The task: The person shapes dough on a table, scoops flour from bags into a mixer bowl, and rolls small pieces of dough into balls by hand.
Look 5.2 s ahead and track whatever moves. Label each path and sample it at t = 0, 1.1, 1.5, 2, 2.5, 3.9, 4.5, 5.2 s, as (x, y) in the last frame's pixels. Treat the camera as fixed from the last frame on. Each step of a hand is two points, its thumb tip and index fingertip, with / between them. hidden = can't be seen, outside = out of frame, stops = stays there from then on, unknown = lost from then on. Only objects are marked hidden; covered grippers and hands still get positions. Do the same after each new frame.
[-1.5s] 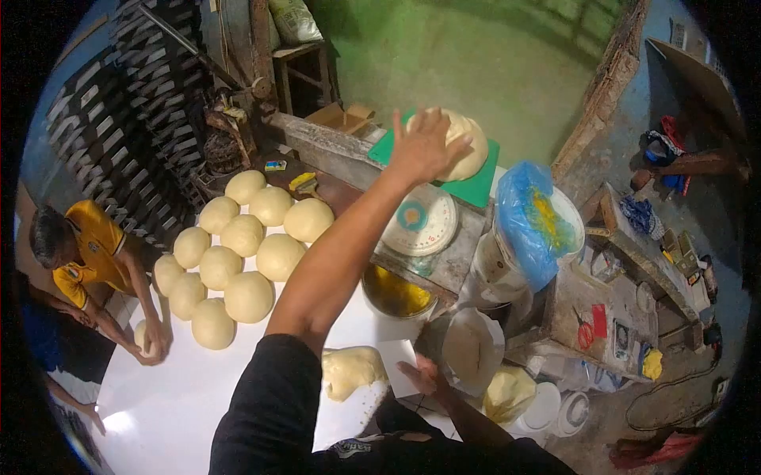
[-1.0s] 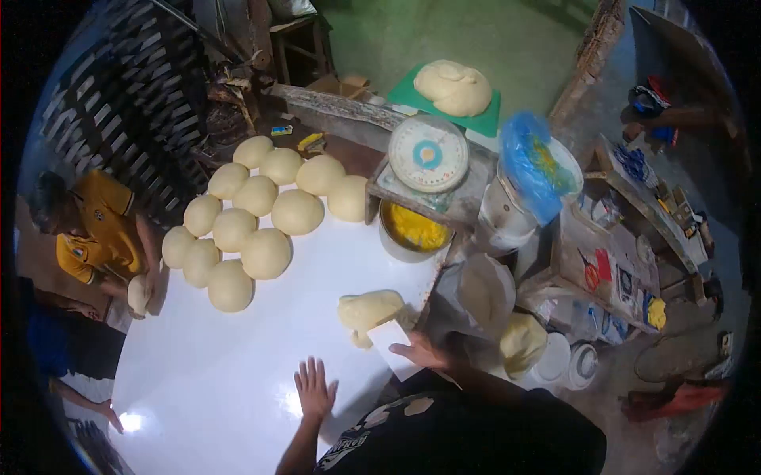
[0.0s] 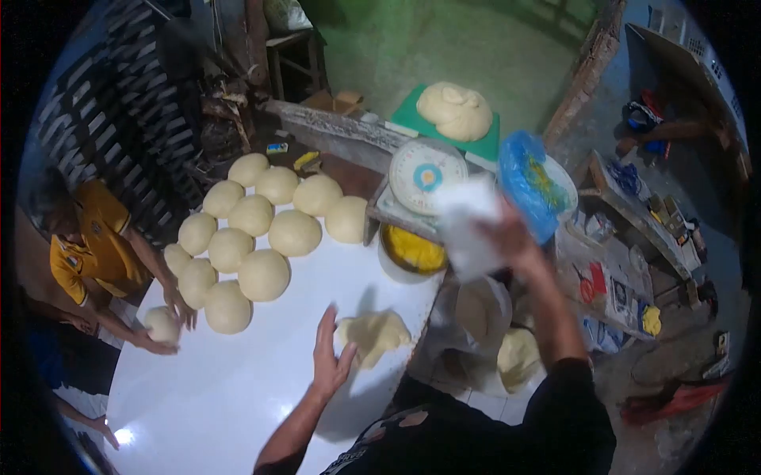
large folded dough lump: (454, 110) (234, 385) (125, 429) stops
small dough piece: (373, 336) (373, 336) (373, 336) (367, 335) (349, 399) (342, 450) (340, 440) (331, 442)
white dough scraper: (468, 228) (396, 326) (426, 357) (388, 329) (371, 329) (386, 339) stops
left hand: (356, 343)/(334, 311) (188, 405)/(188, 389) (230, 396)/(206, 398) (360, 329)/(342, 329) (339, 425)/(311, 425) (342, 449)/(341, 450) (335, 454)/(335, 451) (314, 446)/(310, 444)
right hand: (470, 221)/(476, 204) (384, 326)/(376, 317) (416, 363)/(413, 352) (386, 330)/(389, 323) (368, 330)/(364, 311) (357, 452)/(340, 443) (350, 441)/(332, 435) (331, 455)/(306, 438)

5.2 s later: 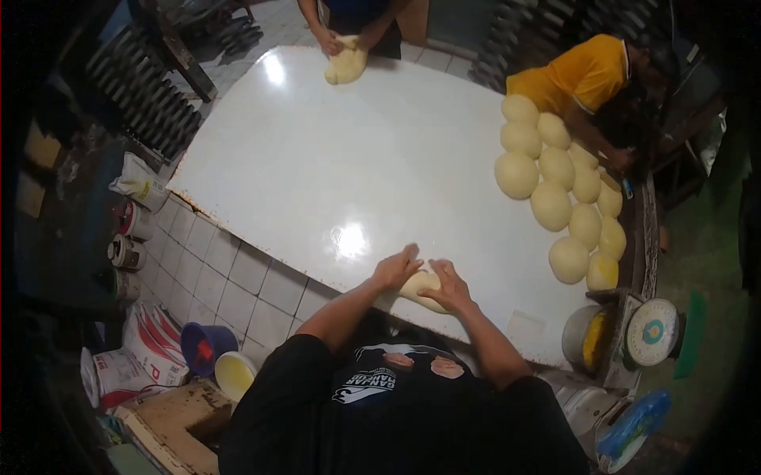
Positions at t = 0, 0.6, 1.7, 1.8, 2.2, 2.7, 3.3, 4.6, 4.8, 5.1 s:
small dough piece: (423, 289) (422, 296) (289, 112) (287, 108) (295, 111) (302, 118) stops
round dough ball: (568, 259) (568, 259) (568, 259) (568, 259) (568, 259) (568, 259) (568, 259) (579, 253) (628, 255) (711, 318)
left hand: (420, 273)/(415, 267) (419, 297)/(420, 270) (285, 120)/(272, 115) (288, 117)/(275, 104) (307, 113)/(309, 96) (343, 230)/(345, 198) (372, 265)/(360, 219) (587, 231)/(586, 241) (634, 230)/(631, 237) (728, 292)/(721, 296)
right hand: (420, 292)/(433, 265) (425, 289)/(442, 269) (334, 199)/(346, 189) (341, 209)/(355, 203) (346, 195)/(358, 188) (389, 264)/(412, 250) (429, 272)/(449, 256) (601, 260)/(595, 259) (645, 269)/(644, 268) (722, 330)/(717, 326)

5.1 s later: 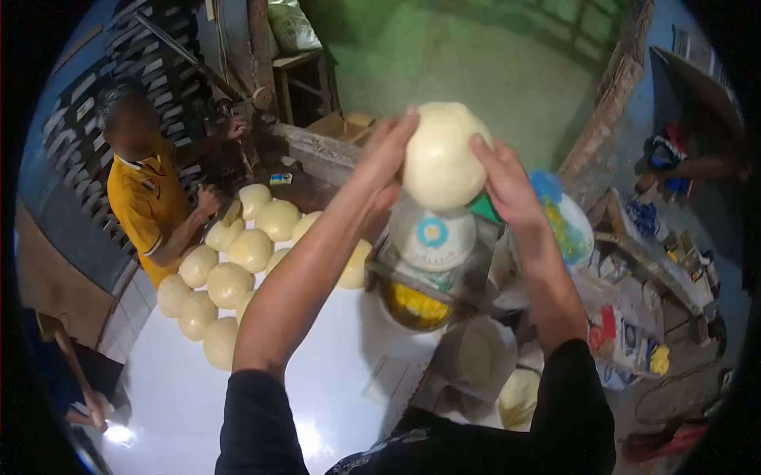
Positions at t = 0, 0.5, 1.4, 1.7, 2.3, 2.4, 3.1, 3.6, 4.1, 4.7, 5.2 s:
round dough ball: (444, 156) (462, 157) (462, 157) (462, 157) (412, 184) (368, 236) (321, 308) stops
left hand: (414, 114)/(419, 120) (370, 140)/(350, 126) (331, 442)/(310, 428) (343, 350)/(335, 306) (359, 207)/(386, 179) (316, 263)/(339, 235) (320, 367)/(301, 353) outside/(297, 468) outside outside outside
right hand: (474, 138)/(462, 137) (521, 190)/(521, 180) (380, 429)/(375, 415) (544, 135)/(526, 136) (405, 162)/(406, 118) (356, 239)/(357, 177) (350, 369)/(343, 350) (345, 412)/(338, 391) (406, 404)/(386, 396) outside outside

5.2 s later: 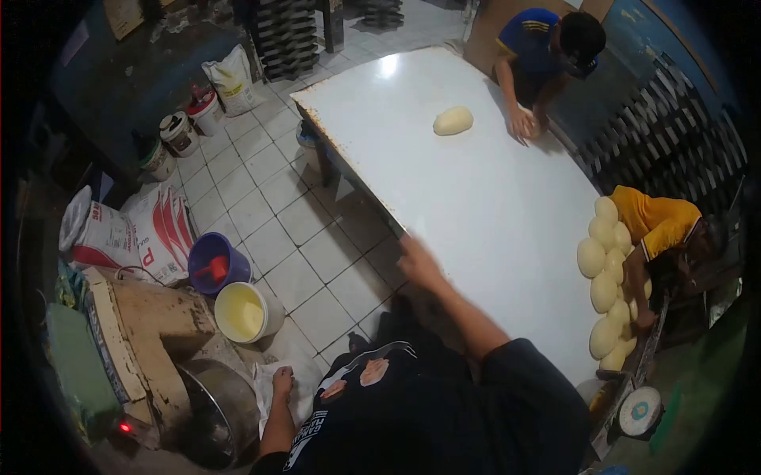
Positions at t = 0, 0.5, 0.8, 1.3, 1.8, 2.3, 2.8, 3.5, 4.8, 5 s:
dial scale with green platform: (648, 416) (648, 416) (648, 416) (648, 416) (648, 416) (648, 416) (648, 416) (648, 417) (633, 340) (571, 315)
left hand: (292, 367)/(293, 368) (326, 305)/(323, 305) (319, 337)/(318, 339) (344, 402)/(343, 403) (314, 362)/(315, 360) (424, 333)/(426, 319) (540, 330)/(551, 311) (559, 329)/(563, 315) (421, 353)/(415, 335) (354, 384)/(342, 369)
right hand: (406, 259)/(410, 236) (447, 198)/(454, 181) (405, 185)/(422, 171) (330, 286)/(324, 266) (415, 285)/(420, 270) (528, 395)/(532, 391) (592, 382)/(592, 378) (649, 421)/(660, 417) (655, 364)/(658, 347) (611, 333)/(604, 318)

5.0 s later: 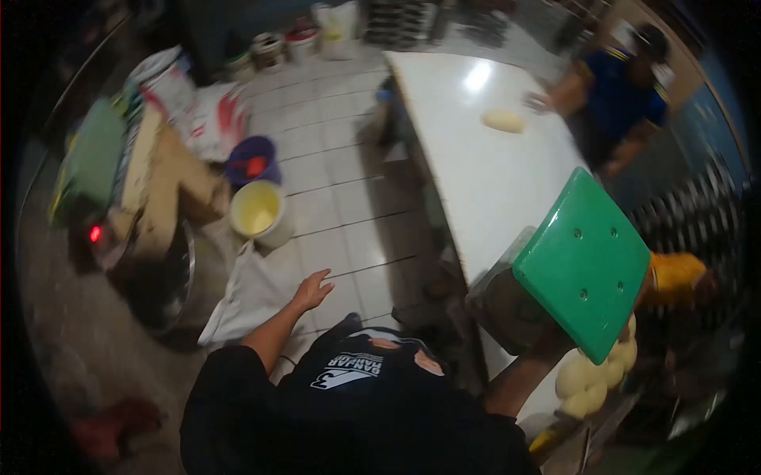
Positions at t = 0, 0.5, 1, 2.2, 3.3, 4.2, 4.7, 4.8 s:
dial scale with green platform: (565, 279) (365, 171) (322, 189) (313, 192) stops
white flour sack: (252, 297) (252, 297) (252, 297) (252, 297) (245, 330) (270, 354) (264, 351) (264, 351)
left hand: (335, 287)/(332, 271) (294, 303)/(291, 300) (302, 291)/(302, 297) (255, 262)/(233, 247) (236, 321)/(241, 317) (198, 354)/(208, 359) (208, 356)/(218, 361) (205, 354)/(216, 359)
right hand: (600, 308)/(596, 285) (389, 168)/(375, 163) (333, 183)/(325, 183) (367, 245)/(366, 252) (301, 304)/(308, 307) (290, 311)/(295, 306) (260, 309)/(266, 307) (262, 315)/(267, 312)

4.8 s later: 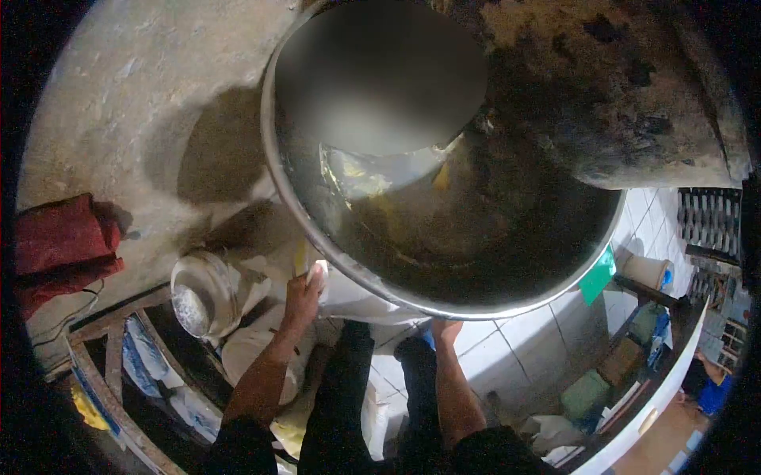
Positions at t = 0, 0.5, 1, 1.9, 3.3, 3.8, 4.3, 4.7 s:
white flour sack: (366, 303) (366, 302) (376, 294) hidden (428, 264) (440, 276) (456, 282) (492, 340)
left hand: (316, 269)/(319, 282) (340, 279)/(333, 281) (315, 317)/(327, 320) unknown
right hand: (439, 307)/(442, 303) (427, 296)/(432, 294) (439, 320)/(438, 325) unknown

